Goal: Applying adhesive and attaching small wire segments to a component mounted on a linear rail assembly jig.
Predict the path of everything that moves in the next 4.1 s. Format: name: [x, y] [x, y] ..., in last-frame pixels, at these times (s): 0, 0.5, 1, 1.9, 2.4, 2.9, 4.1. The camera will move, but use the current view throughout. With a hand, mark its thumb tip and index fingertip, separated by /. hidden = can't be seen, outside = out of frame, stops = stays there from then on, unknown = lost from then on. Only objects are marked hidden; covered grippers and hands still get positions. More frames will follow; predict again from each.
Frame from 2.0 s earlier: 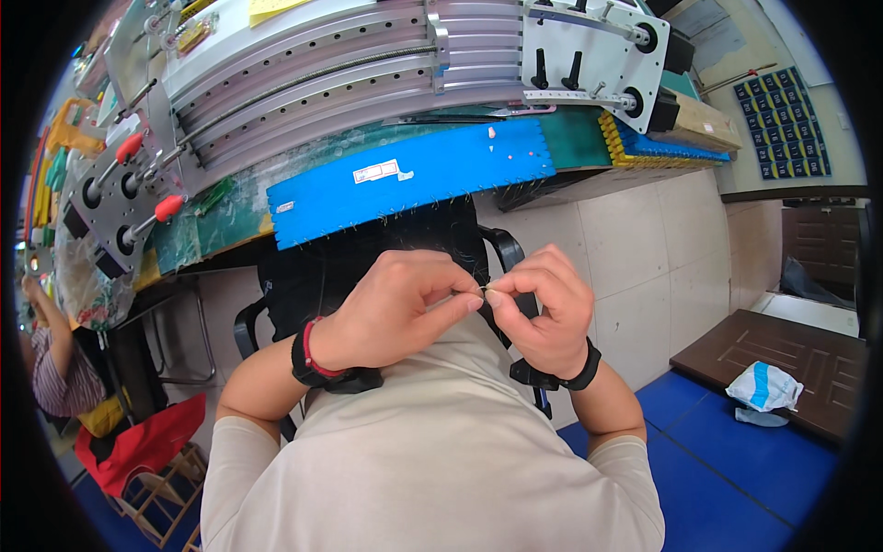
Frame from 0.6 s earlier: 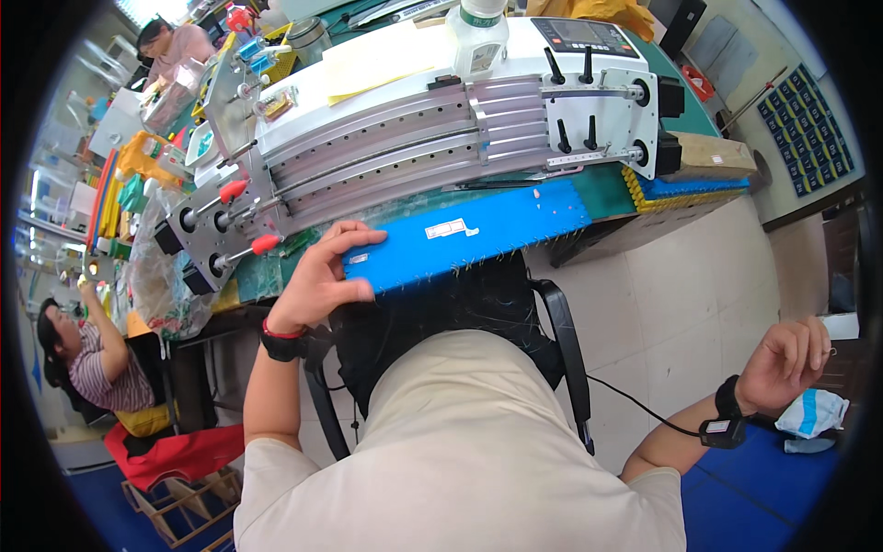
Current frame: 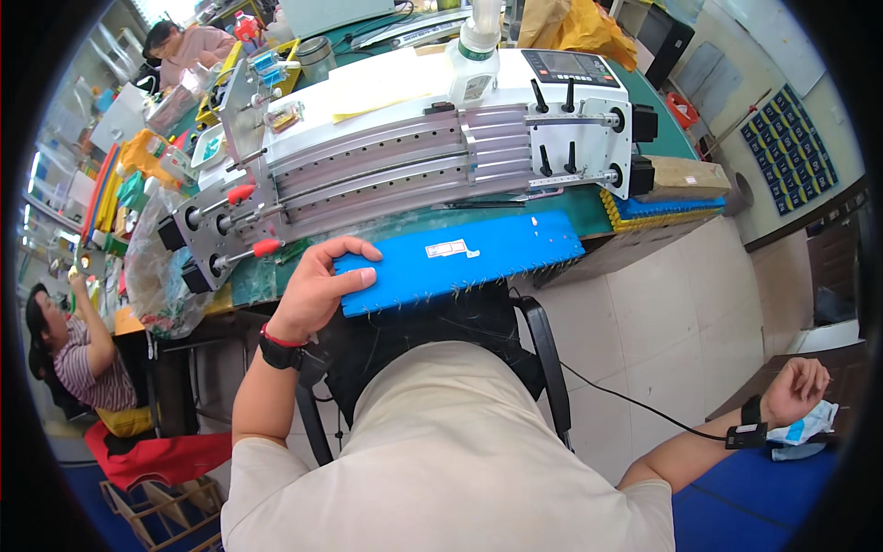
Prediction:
blue notched board with white label: [464, 255] [463, 245] [468, 238] [504, 265] [508, 264] [510, 268] [645, 292]
left hand: [373, 275]/[376, 256] [365, 270]/[369, 250] [365, 268]/[368, 247] [435, 307]/[432, 297] [439, 308]/[435, 298] [440, 305]/[435, 292] [524, 377]/[553, 279]
right hand: [826, 380]/[823, 384] [820, 386]/[819, 388] [817, 378]/[810, 387] [511, 308]/[516, 310] [510, 303]/[513, 307] [508, 313]/[513, 317] [718, 295]/[708, 286]

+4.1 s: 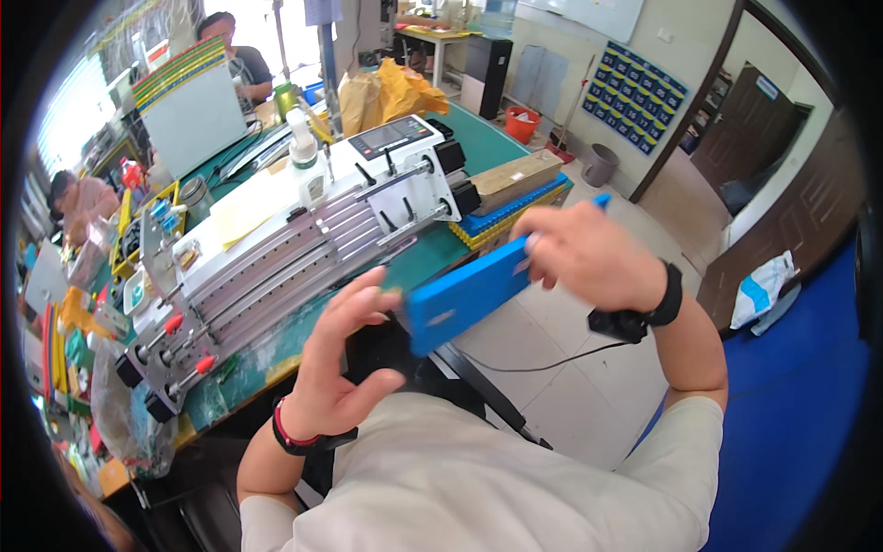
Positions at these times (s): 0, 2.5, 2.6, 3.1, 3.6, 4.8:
blue notched board with white label: [494, 280] [490, 132] [489, 132] [491, 126] [484, 126] [493, 134]
left hand: [399, 371]/[380, 295] [340, 403]/[332, 400] [340, 404]/[332, 402] [339, 412]/[330, 410] unknown
right hand: [528, 246]/[526, 246] [510, 158]/[505, 144] [512, 158]/[506, 142] [507, 148]/[511, 133] [500, 150]/[506, 137] [539, 134]/[552, 130]

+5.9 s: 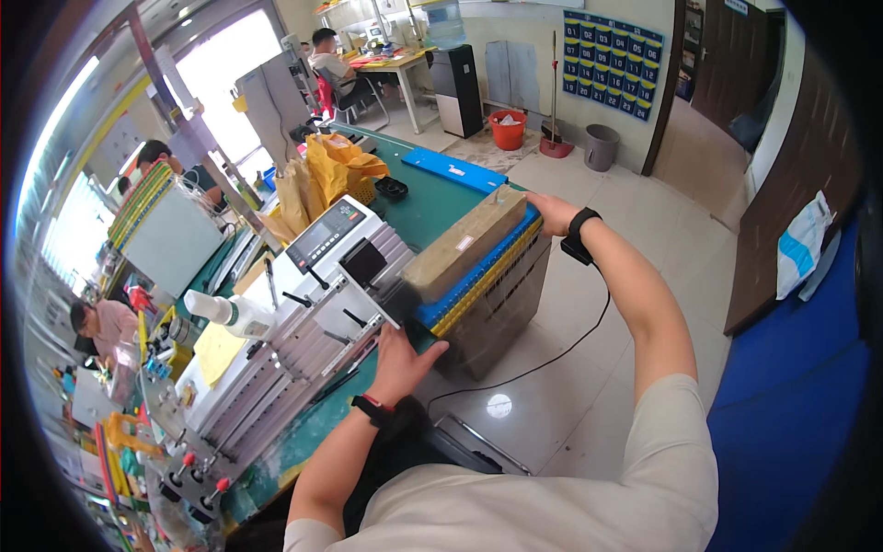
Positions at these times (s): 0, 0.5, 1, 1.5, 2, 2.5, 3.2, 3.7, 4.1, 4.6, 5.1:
thin wire segment: hidden hidden hidden hidden hidden hidden [530, 212] hidden hidden hidden [329, 440]
left hand: [441, 345]/[410, 307] [437, 328]/[406, 308] [430, 318]/[409, 306] [440, 322]/[409, 305] [446, 325]/[409, 304] [449, 331]/[413, 307] [443, 331]/[408, 314] [415, 438]/[408, 412] [397, 446]/[391, 429] [339, 467]/[334, 466] [320, 437]/[321, 442]
right hand: [542, 230]/[518, 195] [531, 232]/[513, 196] [521, 221]/[516, 209] [534, 230]/[515, 197] [539, 228]/[539, 214] [537, 231]/[541, 229] [537, 215]/[538, 217] [740, 357]/[737, 354] [593, 351]/[590, 344] [346, 469]/[348, 465] [332, 444]/[337, 444]

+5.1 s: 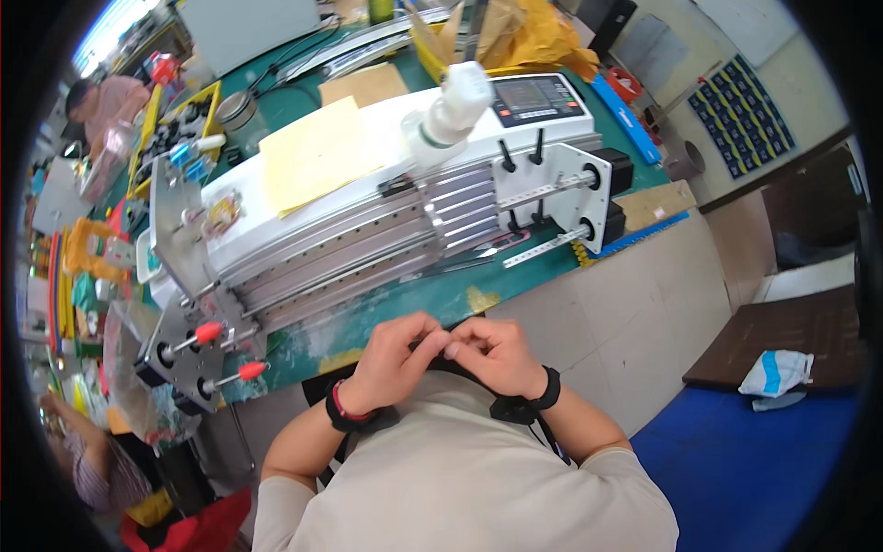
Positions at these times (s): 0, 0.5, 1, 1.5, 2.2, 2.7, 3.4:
thin wire segment: [448, 341] [478, 320] [550, 242] [523, 275] [419, 337] [270, 356] [288, 329]
left hand: [443, 337]/[437, 341] [469, 322]/[463, 329] [497, 307]/[504, 288] [345, 404]/[354, 421] [275, 365]/[259, 359] [273, 375]/[257, 365] [286, 347]/[282, 345]
right hand: [450, 347]/[452, 347] [480, 320]/[479, 326] [552, 255]/[549, 262] [537, 275]/[531, 281] [427, 345]/[426, 334] [281, 351]/[276, 342] [301, 319]/[319, 315]

